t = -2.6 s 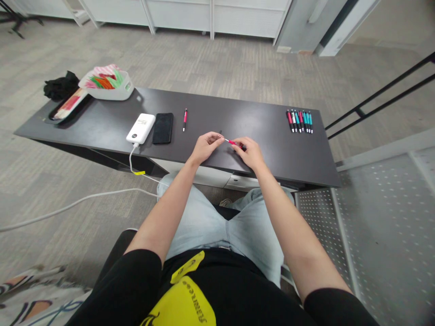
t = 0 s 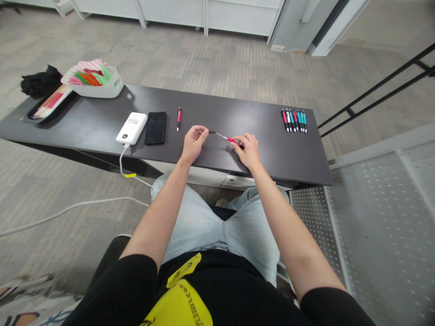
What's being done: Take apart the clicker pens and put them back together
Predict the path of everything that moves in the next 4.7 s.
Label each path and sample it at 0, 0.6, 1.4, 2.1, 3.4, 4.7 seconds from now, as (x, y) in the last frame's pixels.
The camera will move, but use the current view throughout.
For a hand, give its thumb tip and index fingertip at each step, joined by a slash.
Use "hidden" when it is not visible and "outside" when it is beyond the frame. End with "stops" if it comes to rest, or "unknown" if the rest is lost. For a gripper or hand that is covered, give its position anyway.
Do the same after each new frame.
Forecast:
black pen grip: (211, 132) (218, 138) (224, 141) (225, 142) (225, 144) (226, 139)
left hand: (210, 128)/(204, 132) (216, 134)/(210, 136) (224, 140)/(218, 140) (227, 143)/(218, 142) (227, 144)/(219, 144) (222, 140)/(215, 132)

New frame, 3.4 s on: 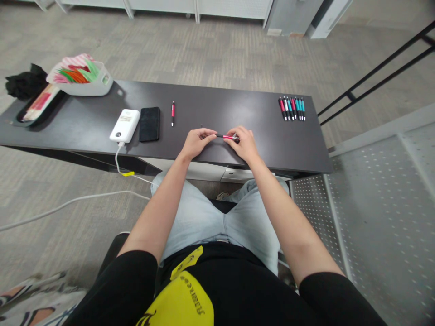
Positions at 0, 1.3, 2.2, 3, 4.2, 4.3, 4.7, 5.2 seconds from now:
left hand: (223, 136)/(215, 137) (218, 133)/(210, 125) (215, 129)/(210, 129) (218, 133)/(212, 133) (218, 134)/(212, 134) (218, 133)/(212, 134) (217, 134)/(213, 135) (219, 130)/(212, 141)

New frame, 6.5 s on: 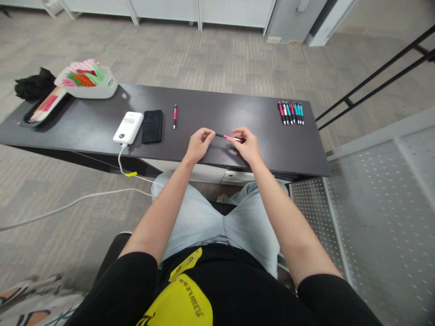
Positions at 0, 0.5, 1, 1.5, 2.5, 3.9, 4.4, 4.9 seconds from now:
pink clicker pen: (230, 138) (239, 131) (268, 119) (277, 110) (280, 111) stops
black pen grip: (220, 135) (227, 137) (261, 128) hidden hidden hidden hidden hidden
left hand: (215, 134)/(213, 137) (220, 139)/(219, 145) (219, 136)/(217, 143) (222, 138)/(217, 146) (224, 138)/(218, 146) (222, 139)/(217, 147) (220, 138)/(217, 146) (210, 131)/(214, 134)
right hand: (226, 138)/(232, 135) (233, 130)/(237, 132) (267, 115)/(264, 113) (278, 113)/(277, 112) (279, 115)/(283, 112) unknown

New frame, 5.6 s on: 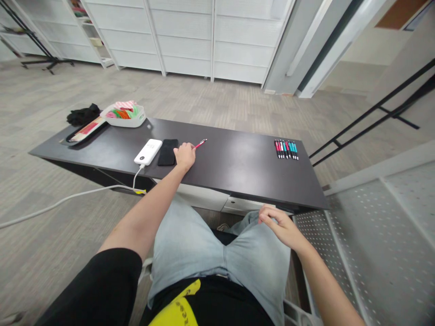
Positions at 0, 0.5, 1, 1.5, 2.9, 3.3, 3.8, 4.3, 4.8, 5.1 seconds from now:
pink clicker pen: (199, 145) (232, 171) (234, 168) (235, 169) (238, 170) (237, 170) (241, 166) (240, 166) (241, 166) (245, 166)
black pen grip: hidden hidden (230, 164) (231, 165) (228, 167) (229, 167) (234, 162) (232, 163) (236, 163) (241, 160)
left hand: (196, 149)/(198, 150) (229, 168)/(226, 168) (228, 159)/(230, 160) (226, 157)/(230, 162) (227, 158)/(217, 171) (226, 158)/(218, 171) (215, 164)/(217, 164) (216, 166)/(219, 162) (240, 158)/(241, 157) (243, 156)/(244, 155)
right hand: (256, 217)/(261, 229) (237, 172)/(235, 166) (234, 168)/(231, 175) (234, 169)/(236, 177) (234, 170)/(232, 169) (235, 171)/(232, 170) (237, 166)/(236, 167) (237, 167)/(236, 167) (241, 163)/(236, 170) (245, 163)/(238, 173)

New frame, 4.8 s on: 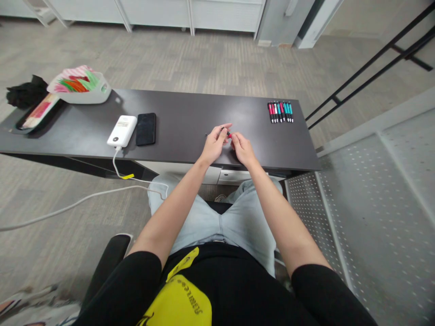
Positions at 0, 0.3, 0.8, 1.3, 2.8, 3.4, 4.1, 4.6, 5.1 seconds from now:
black pen grip: (225, 133) (231, 129) (229, 129) (221, 132) (218, 141) (216, 139) (206, 132) (203, 129) (213, 138)
left hand: (228, 127)/(230, 126) (232, 123)/(233, 123) (226, 124)/(230, 128) (225, 130)/(220, 134) (218, 137)/(215, 144) (214, 134)/(211, 143) (201, 123)/(202, 132) (201, 129)/(197, 130) (211, 142)/(209, 142)
right hand: (229, 132)/(226, 141) (234, 131)/(228, 144) (230, 132)/(231, 143) (226, 138)/(224, 139) (223, 141)/(221, 143) (226, 139)/(223, 141) (227, 137)/(226, 141) (232, 134)/(230, 139) (231, 134)/(230, 139)

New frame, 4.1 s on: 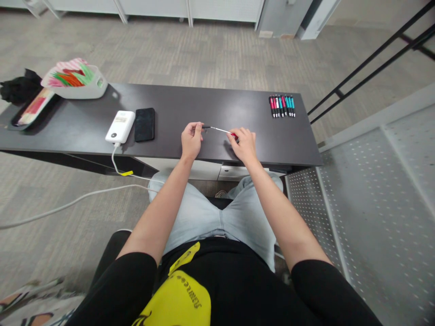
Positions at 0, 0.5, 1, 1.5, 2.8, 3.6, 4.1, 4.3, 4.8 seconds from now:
black pen grip: (206, 127) (203, 124) (213, 133) (211, 130) stops
left hand: (201, 118)/(202, 127) (201, 125)/(197, 126) (211, 138)/(209, 138) (210, 135)/(208, 140) (209, 135)/(206, 138) (208, 129)/(205, 130) (210, 120)/(207, 123) (205, 123)/(206, 122) (213, 134)/(216, 135)

